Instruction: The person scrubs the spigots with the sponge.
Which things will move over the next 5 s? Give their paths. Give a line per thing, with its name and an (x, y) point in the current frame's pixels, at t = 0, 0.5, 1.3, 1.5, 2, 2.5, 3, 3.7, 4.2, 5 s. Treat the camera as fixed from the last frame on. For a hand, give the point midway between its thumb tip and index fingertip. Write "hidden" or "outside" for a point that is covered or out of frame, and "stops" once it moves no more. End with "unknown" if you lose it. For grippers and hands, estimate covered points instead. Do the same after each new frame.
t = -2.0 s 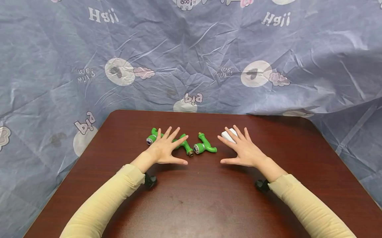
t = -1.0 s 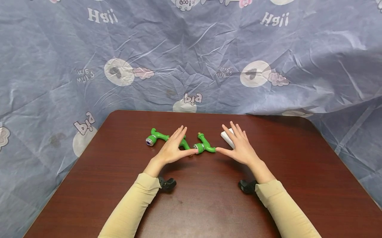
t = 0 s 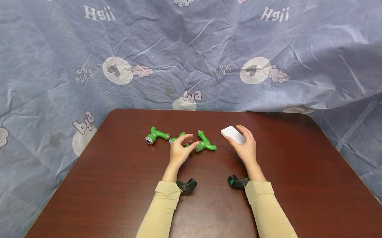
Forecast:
green spigot: (205, 143) (205, 143) (205, 143) (205, 144) (204, 143) (202, 139) (203, 133) (194, 130) (202, 116) (196, 132)
white sponge: (233, 136) (233, 136) (234, 136) (234, 136) (234, 136) (227, 132) (222, 125) (213, 129) (206, 132) (209, 125)
left hand: (200, 139) (203, 144) (204, 146) (203, 146) (203, 144) (201, 142) (199, 136) (196, 131) stops
right hand: (236, 132) (240, 133) (240, 138) (241, 138) (240, 138) (234, 135) (229, 129) (221, 133) (214, 139) (219, 132)

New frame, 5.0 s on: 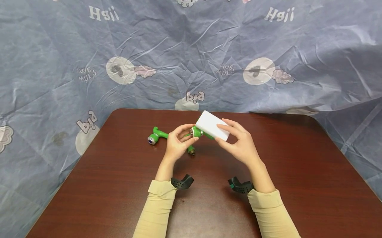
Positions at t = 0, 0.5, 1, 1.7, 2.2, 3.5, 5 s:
green spigot: (199, 133) (206, 130) (206, 130) (205, 129) (205, 128) (208, 132) (205, 131)
white sponge: (213, 126) (225, 120) (223, 121) (227, 125) (224, 125) (231, 115) (227, 117)
left hand: (199, 132) (200, 132) (200, 132) (199, 131) (199, 131) (207, 138) (205, 136)
right hand: (222, 133) (232, 127) (229, 128) (235, 129) (232, 131) (237, 123) (235, 124)

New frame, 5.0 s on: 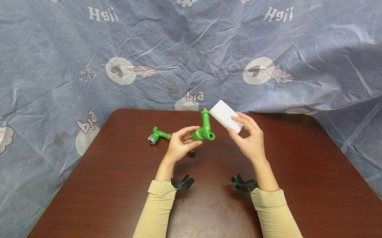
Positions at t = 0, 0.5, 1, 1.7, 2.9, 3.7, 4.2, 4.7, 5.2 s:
white sponge: (227, 116) (223, 127) (226, 123) (223, 123) (217, 124) (216, 123) (225, 118) (220, 120) (212, 126)
left hand: (204, 136) (202, 134) (203, 134) (198, 130) (200, 130) (205, 134) (205, 136) (202, 134) (200, 132)
right hand: (235, 124) (233, 133) (235, 130) (233, 130) (226, 130) (225, 130) (231, 125) (228, 127) (220, 134)

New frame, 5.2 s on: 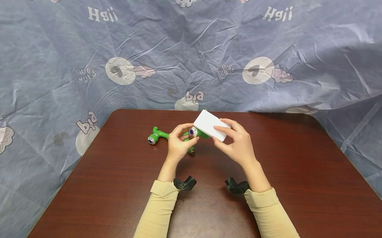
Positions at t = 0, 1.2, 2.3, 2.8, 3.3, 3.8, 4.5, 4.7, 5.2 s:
green spigot: (199, 134) (199, 132) (197, 128) (194, 127) (203, 131) (198, 127) (190, 133) (195, 129) (195, 130)
white sponge: (211, 126) (213, 124) (216, 126) (216, 129) (219, 123) (219, 122) (206, 128) (213, 124) (211, 125)
right hand: (219, 133) (222, 130) (226, 132) (225, 134) (228, 130) (226, 129) (215, 135) (220, 131) (219, 132)

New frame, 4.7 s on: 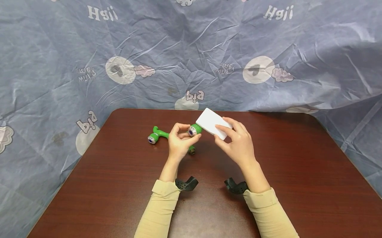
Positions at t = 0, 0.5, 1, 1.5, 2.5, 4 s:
green spigot: (196, 129) (196, 129) (197, 131) (197, 132) (192, 131) (205, 139)

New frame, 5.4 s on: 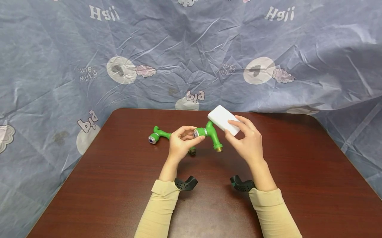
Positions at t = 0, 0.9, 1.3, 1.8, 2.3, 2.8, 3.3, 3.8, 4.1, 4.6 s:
green spigot: (209, 132) (195, 126) (200, 122) (193, 126) (196, 123) (193, 124) (193, 125) stops
white sponge: (224, 120) (215, 124) (224, 123) (212, 127) (218, 127) (213, 128) (214, 128) (215, 129) (214, 132) (220, 127)
left hand: (204, 133) (198, 130) (197, 130) (196, 130) (194, 129) (196, 126) stops
right hand: (231, 128) (225, 131) (232, 129) (222, 133) (228, 133) (222, 136) (223, 135) (224, 136) (223, 138) (228, 134)

